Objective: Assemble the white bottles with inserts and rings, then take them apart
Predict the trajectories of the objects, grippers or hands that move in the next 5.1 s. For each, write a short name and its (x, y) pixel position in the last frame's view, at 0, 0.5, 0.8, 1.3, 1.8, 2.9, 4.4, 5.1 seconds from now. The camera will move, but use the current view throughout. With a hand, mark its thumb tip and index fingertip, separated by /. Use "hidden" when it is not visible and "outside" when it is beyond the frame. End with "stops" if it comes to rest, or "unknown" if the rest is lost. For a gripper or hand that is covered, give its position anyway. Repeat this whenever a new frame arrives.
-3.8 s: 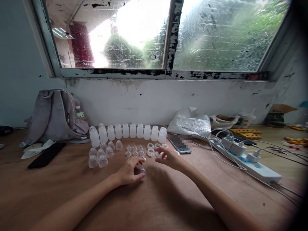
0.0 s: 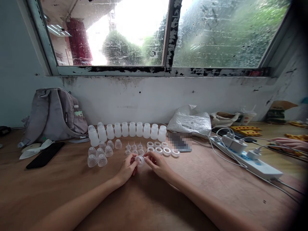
clear silicone nipple: (141, 160) (140, 160) (146, 158) (146, 157) (148, 155) (145, 156) (147, 157) (156, 141)
white screw ring: (140, 160) (138, 160) (142, 159) (142, 159) (145, 156) (141, 159) (144, 161) (155, 145)
frosted white bottle: (110, 132) (110, 132) (110, 132) (112, 131) (129, 160) (132, 164) (134, 177) (149, 158)
left hand: (140, 160)/(139, 160) (139, 159)/(141, 158) (121, 134)/(120, 129) (112, 126)/(111, 125) (129, 155)/(131, 153) (136, 169)/(134, 156) (138, 165)/(145, 170) (147, 158)/(147, 149)
right hand: (146, 158)/(144, 159) (145, 161)/(145, 163) (149, 154)/(150, 162) (150, 155)/(154, 163) (151, 154)/(151, 154) (150, 157)/(148, 157) (148, 163)/(140, 154) (150, 157)/(145, 151)

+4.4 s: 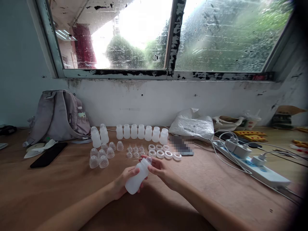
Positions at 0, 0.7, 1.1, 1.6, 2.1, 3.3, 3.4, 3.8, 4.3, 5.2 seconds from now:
clear silicone nipple: (148, 160) (158, 144) (151, 140) (136, 147) (136, 159) (132, 170) (132, 171) (133, 174) hidden hidden
white screw ring: (145, 164) (156, 148) (151, 146) (141, 150) (141, 160) (137, 171) (138, 172) (139, 174) (124, 132) (112, 128)
frosted white bottle: (136, 179) (151, 160) (154, 160) (152, 159) (153, 162) (152, 171) (152, 172) (153, 175) (128, 143) (112, 134)
clear dome cap: (120, 146) (120, 146) (120, 147) (127, 152) (129, 160) (131, 171) (131, 172) (132, 174) (122, 127) (111, 124)
left hand: (140, 168)/(146, 173) (148, 161)/(149, 151) (119, 146)/(124, 141) (122, 151)/(123, 151) (126, 160)/(123, 160) (133, 175)/(127, 171) (134, 177)/(127, 172) (136, 180)/(130, 174) (125, 130)/(124, 123) (114, 126)/(112, 122)
right hand: (149, 166)/(142, 157) (152, 160)/(147, 154) (152, 157)/(149, 157) (152, 159)/(152, 153) (153, 161)/(153, 159) (152, 168)/(153, 166) (152, 168)/(154, 167) (153, 168)/(154, 171) (148, 166)/(146, 156) (149, 166)/(146, 161)

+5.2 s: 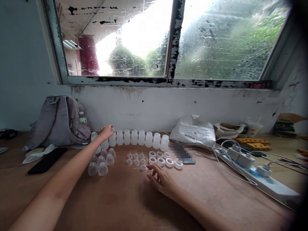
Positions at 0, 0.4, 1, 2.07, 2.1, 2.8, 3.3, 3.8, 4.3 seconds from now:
white screw ring: (161, 161) (161, 161) (161, 161) (149, 177) (149, 177) (141, 172) (141, 176) (143, 175) (146, 175)
clear silicone nipple: (143, 167) (143, 167) (143, 167) (143, 167) (143, 167) (143, 167) (141, 177) (143, 174) (146, 175)
left hand: (114, 131)/(113, 127) (114, 128)/(114, 124) (113, 165)/(116, 163) (141, 170)/(140, 165) (144, 170)/(143, 165) (135, 167)/(136, 164) (141, 174)/(141, 174) (139, 169)/(139, 169) (142, 179)/(145, 171)
right hand: (150, 174)/(147, 169) (149, 173)/(147, 169) (169, 162)/(168, 159) (151, 177)/(150, 171) (151, 178)/(150, 170) (145, 177)/(142, 164) (142, 182)/(141, 171) (146, 176)/(144, 173) (148, 175)/(146, 172)

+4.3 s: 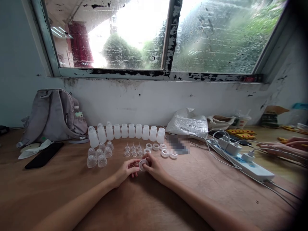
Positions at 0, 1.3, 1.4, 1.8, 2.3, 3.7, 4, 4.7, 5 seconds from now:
white screw ring: (143, 165) (144, 165) (142, 164) (143, 164) (141, 155) (141, 150) (135, 151) (136, 151) (136, 147)
clear silicone nipple: (143, 165) (145, 163) (144, 163) (144, 163) (144, 155) (144, 147) (137, 146) (137, 146) (139, 144)
frosted white bottle: (117, 132) (117, 132) (118, 131) (120, 132) (135, 166) (135, 163) (135, 162) (133, 164) (130, 158)
left hand: (140, 168)/(142, 162) (120, 134)/(119, 128) (118, 130)/(117, 125) (120, 127)/(119, 126) (134, 161)/(135, 158) (142, 175)/(139, 160) (141, 172)/(138, 158) (140, 166)/(138, 160) (133, 155)/(131, 149)
right hand: (145, 165)/(143, 162) (144, 164)/(143, 160) (143, 163)/(143, 160) (143, 163)/(143, 160) (147, 156)/(145, 153) (148, 143)/(148, 143) (142, 141)/(140, 143) (138, 144)/(136, 145) (140, 142)/(141, 143)

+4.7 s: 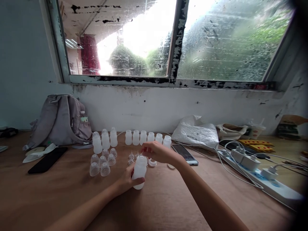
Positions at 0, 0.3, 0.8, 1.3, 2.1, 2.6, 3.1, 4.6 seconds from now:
white screw ring: (141, 161) (141, 157) (140, 156) (139, 152) (139, 151) (138, 151) (136, 154) (137, 158)
clear silicone nipple: (142, 156) (144, 153) (142, 152) (140, 147) (140, 146) (140, 146) (134, 149) (132, 155)
frosted white bottle: (139, 176) (135, 169) (133, 169) (134, 166) (135, 167) (135, 166) (140, 168) (150, 166)
clear dome cap: (105, 169) (105, 169) (105, 169) (105, 169) (105, 169) (105, 169) hidden (130, 155)
left hand: (145, 178)/(144, 171) (138, 165)/(136, 158) (134, 161)/(137, 159) (133, 158)/(141, 162) (135, 157)/(143, 165) (139, 165)/(143, 166) unknown
right hand: (144, 154)/(142, 155) (146, 151)/(146, 152) (143, 147)/(147, 155) (138, 149)/(136, 151) (136, 148)/(131, 149) (135, 147)/(132, 149) (135, 156)/(136, 153) (142, 169)/(137, 155)

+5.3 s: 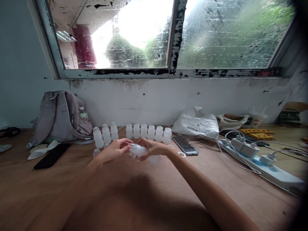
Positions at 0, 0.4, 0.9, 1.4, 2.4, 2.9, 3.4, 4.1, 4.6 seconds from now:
white screw ring: (139, 151) (138, 150) (139, 148) (137, 150) (141, 176) (137, 153) (136, 153) (121, 120) (121, 126)
clear silicone nipple: (134, 148) (133, 147) (134, 146) (134, 145) (135, 176) (133, 150) (133, 149) hidden hidden
frosted white bottle: (151, 157) (150, 156) (151, 155) (144, 163) (157, 175) (149, 162) (146, 165) (123, 128) (122, 133)
clear dome cap: (133, 148) (133, 147) (133, 145) (133, 145) (135, 176) (133, 150) (133, 149) (120, 116) (121, 122)
left hand: (132, 146)/(134, 144) (131, 145)/(134, 142) (131, 141)/(133, 141) (130, 137)/(134, 141) (141, 185)/(143, 172) (135, 157)/(130, 150) (131, 152)/(131, 147) (123, 116)/(121, 114) (124, 123)/(121, 121)
right hand: (142, 160)/(137, 146) (141, 159)/(137, 146) (141, 159)/(137, 147) (136, 156)/(136, 148) (157, 177)/(158, 170) (150, 164)/(150, 159) (148, 173)/(147, 159) (149, 173)/(149, 159) (149, 173)/(149, 161)

